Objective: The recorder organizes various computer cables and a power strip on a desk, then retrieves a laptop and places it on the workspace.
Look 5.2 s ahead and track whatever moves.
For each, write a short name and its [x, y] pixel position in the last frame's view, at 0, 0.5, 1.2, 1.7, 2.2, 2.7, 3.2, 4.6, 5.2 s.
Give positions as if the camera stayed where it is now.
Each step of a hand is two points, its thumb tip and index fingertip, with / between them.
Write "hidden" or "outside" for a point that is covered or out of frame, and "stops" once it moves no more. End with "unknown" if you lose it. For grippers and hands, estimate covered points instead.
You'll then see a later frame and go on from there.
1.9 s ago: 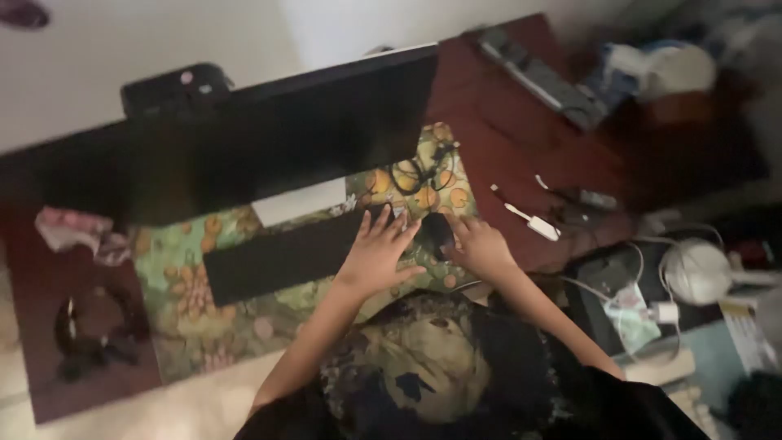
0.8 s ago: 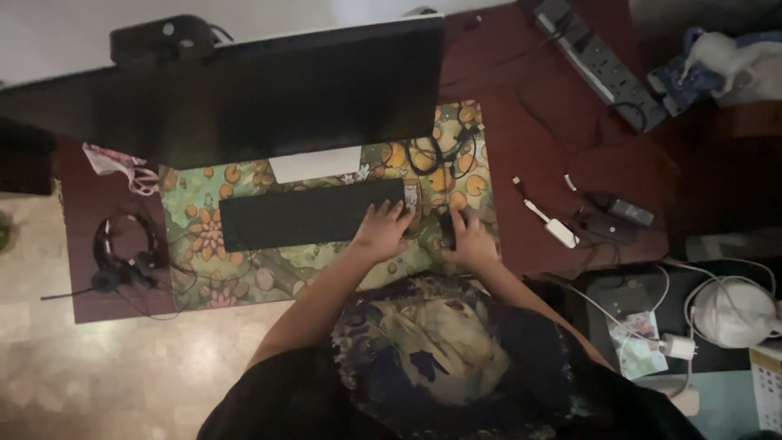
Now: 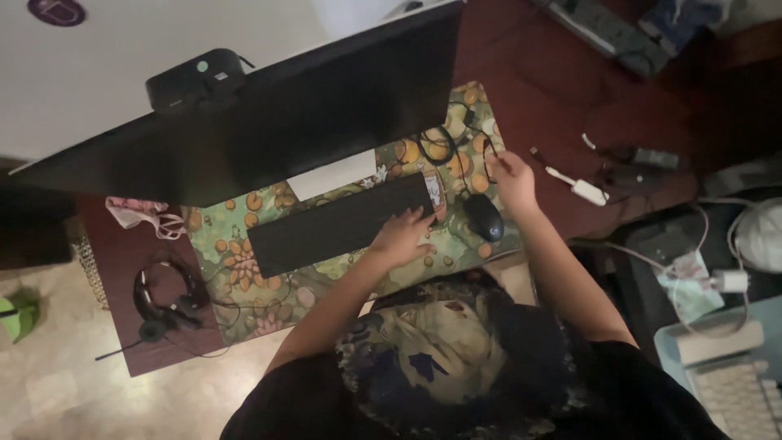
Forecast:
thin black USB cable: [489, 154] [507, 159] [493, 145] [481, 138] [486, 136] hidden hidden hidden [495, 129]
black HDMI cable: [453, 20] [453, 20] [453, 20] [453, 20] [453, 20] [455, 20] [481, 37] [468, 55] [468, 55]
left hand: [432, 250]/[433, 212] [471, 209]/[463, 179] [494, 211]/[486, 199] [482, 221]/[473, 207] [474, 168]/[470, 161] [494, 141]/[487, 114] [492, 110]/[467, 83] [499, 137]/[473, 114] [487, 136]/[488, 118]
right hand: [492, 158]/[488, 159] [517, 157]/[506, 165] [543, 155]/[541, 146] [495, 149]/[493, 146] [459, 56]/[449, 51] [442, 61]/[438, 54] [453, 56]/[454, 46] [528, 46]/[521, 32] [494, 121]/[492, 116]

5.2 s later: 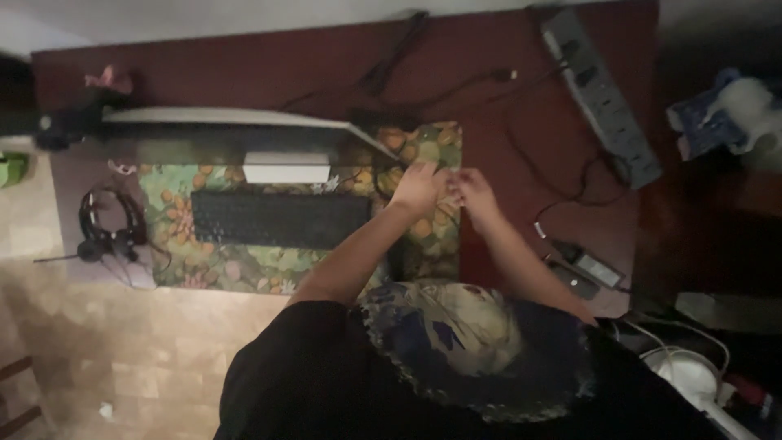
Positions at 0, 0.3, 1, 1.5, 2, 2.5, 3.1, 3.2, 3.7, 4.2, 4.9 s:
thin black USB cable: [450, 186] [444, 198] [469, 175] [432, 192] [458, 192] [412, 224] [395, 219] [393, 225] [422, 233] [505, 183] [504, 210]
coiled thick black cable: [389, 178] [389, 178] [389, 178] [396, 188] [387, 194] stops
left hand: [438, 191]/[446, 172] [436, 207]/[442, 185] [407, 218]/[406, 197] [401, 218]/[401, 195] [385, 218]/[387, 206] [378, 197]/[402, 195] [359, 244]/[369, 255] [375, 257]/[381, 257] [466, 322]/[464, 317] [487, 255]/[492, 249] [484, 165]/[490, 152]
right hand: [451, 178]/[453, 169] [449, 183]/[439, 181] [491, 164]/[485, 156] [435, 204]/[438, 188] [477, 192]/[482, 188] [435, 241]/[440, 238] [398, 224]/[399, 210] [400, 220]/[400, 208] [426, 190]/[409, 194] [512, 129]/[490, 125] [519, 237]/[510, 235]

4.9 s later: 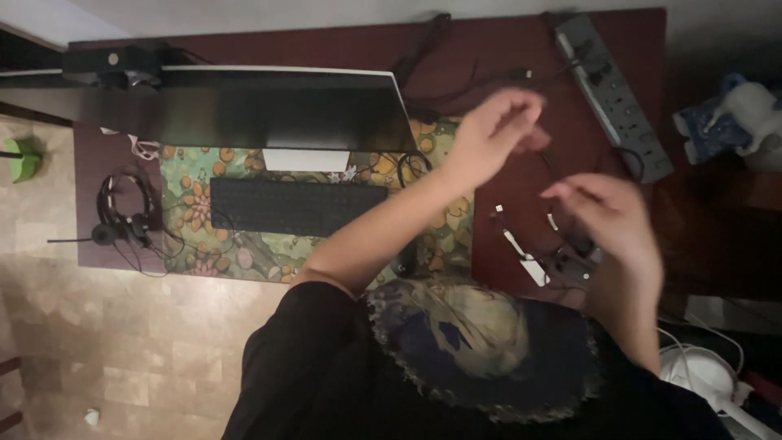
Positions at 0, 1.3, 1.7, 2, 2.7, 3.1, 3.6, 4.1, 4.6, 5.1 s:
thin black USB cable: [546, 165] [597, 140] [572, 83] [540, 44] [479, 109] [454, 87] [465, 106] [477, 99] [445, 84] [468, 100]
left hand: [532, 113]/[536, 104] [535, 136]/[535, 125] [513, 107]/[525, 94] [492, 96]/[499, 87] [476, 108]/[488, 77] [463, 81]/[467, 101] [466, 93]/[456, 104] [493, 112]/[478, 58] [461, 72]/[469, 92] [483, 92]/[485, 97]
right hand: [558, 197]/[547, 197] [712, 144]/[699, 126] [583, 138]/[594, 93] [562, 104]/[539, 106] [473, 122]/[455, 128] [446, 155]/[460, 151] [528, 145]/[533, 138] [476, 115]/[475, 112] [503, 159]/[517, 151] [529, 112]/[517, 109]

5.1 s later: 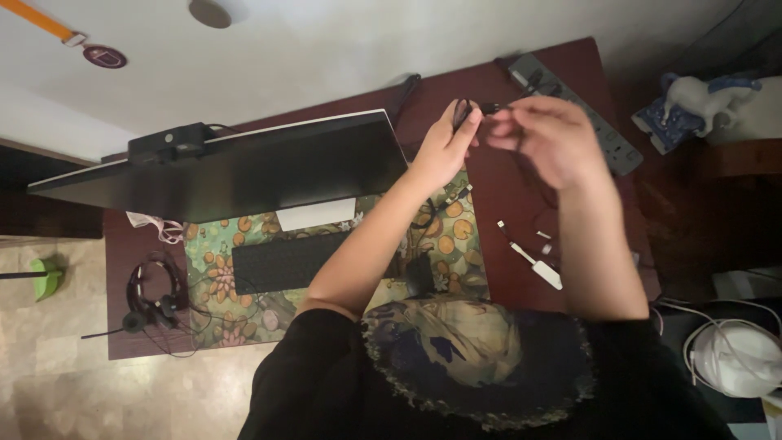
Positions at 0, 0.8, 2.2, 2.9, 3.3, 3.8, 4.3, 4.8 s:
thin black USB cable: [464, 120] [433, 118] [450, 125] [436, 122] [451, 139] [489, 154] [469, 137] [475, 149]
left hand: [475, 110]/[477, 117] [455, 105]/[471, 106] [457, 128]/[472, 120] [442, 121]/[447, 142] [458, 133]/[456, 150] [483, 179]/[491, 127] [463, 153]/[469, 126] [476, 163]/[474, 168]
right hand: [519, 117]/[507, 117] [485, 126]/[477, 123] [451, 146]/[444, 139] [455, 190]/[443, 198] [533, 159]/[530, 156] [509, 126]/[524, 122] [467, 165]/[476, 163] [487, 167]/[491, 159]

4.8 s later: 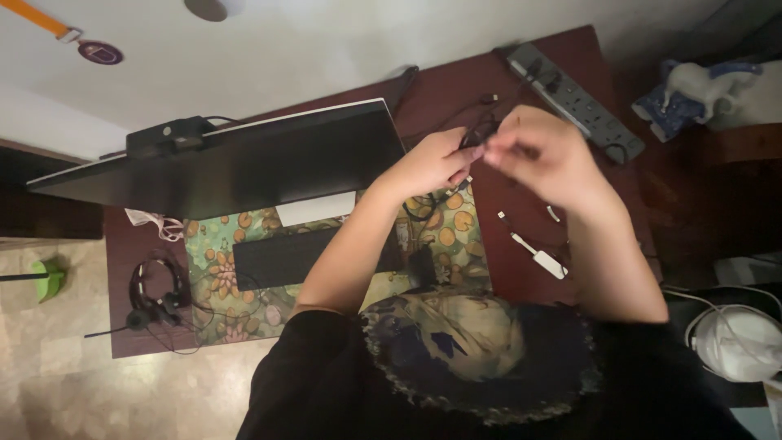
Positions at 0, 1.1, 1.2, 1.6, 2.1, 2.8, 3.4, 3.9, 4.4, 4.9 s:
thin black USB cable: [477, 137] [463, 140] [463, 143] [461, 131] [452, 122] [464, 128] [466, 165] [468, 187] [477, 185] [479, 176]
left hand: [477, 152]/[475, 157] [464, 168]/[472, 162] [469, 172]/[476, 163] [468, 156]/[478, 153] [457, 150]/[470, 141] [464, 156]/[464, 153] [470, 187]/[470, 181] [452, 203]/[459, 207] [479, 221]/[462, 203] [485, 190]/[475, 202]
right hand: [489, 155]/[493, 146] [489, 167]/[500, 162] [488, 169]/[499, 164] [493, 188]/[500, 181] [543, 185]/[536, 171] [481, 145]/[482, 131] [483, 160]/[497, 155] [484, 196]/[487, 181] [586, 167]/[581, 173] [562, 152]/[559, 165]

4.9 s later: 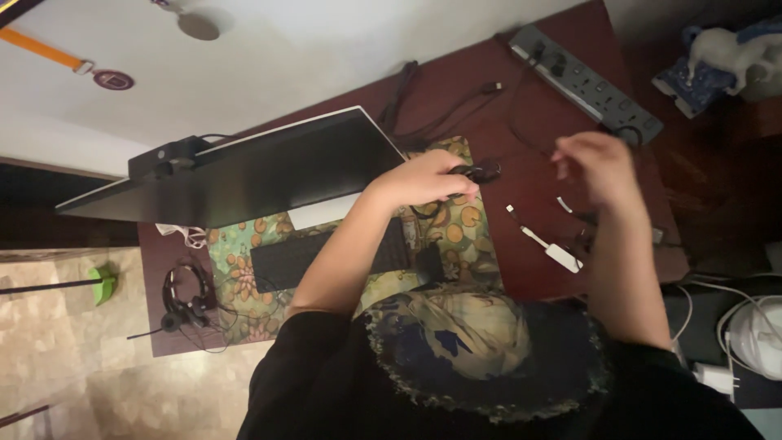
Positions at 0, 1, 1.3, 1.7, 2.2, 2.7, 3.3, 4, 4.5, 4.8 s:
thin black USB cable: [477, 172] [473, 160] [470, 139] [438, 143] stops
coiled thick black cable: [425, 207] [425, 207] [425, 207] [425, 207] [425, 207] [417, 199] [415, 198] [426, 180] [433, 166] [431, 159]
left hand: [475, 189]/[468, 201] [459, 173]/[455, 157] [448, 141]/[454, 124] [454, 175]/[457, 156] [435, 220]/[433, 201] [432, 227]/[431, 208] [421, 228]/[420, 211] [437, 197]/[410, 182] [430, 181]/[429, 185] [433, 183]/[435, 180]
right hand: [563, 142]/[561, 156] [510, 189]/[509, 148] [474, 161]/[468, 167] [472, 140]/[469, 147] [466, 145]/[461, 135] [457, 200]/[453, 196] [450, 166]/[448, 169] [458, 166]/[458, 160] [447, 188]/[446, 176] [445, 189]/[445, 180]

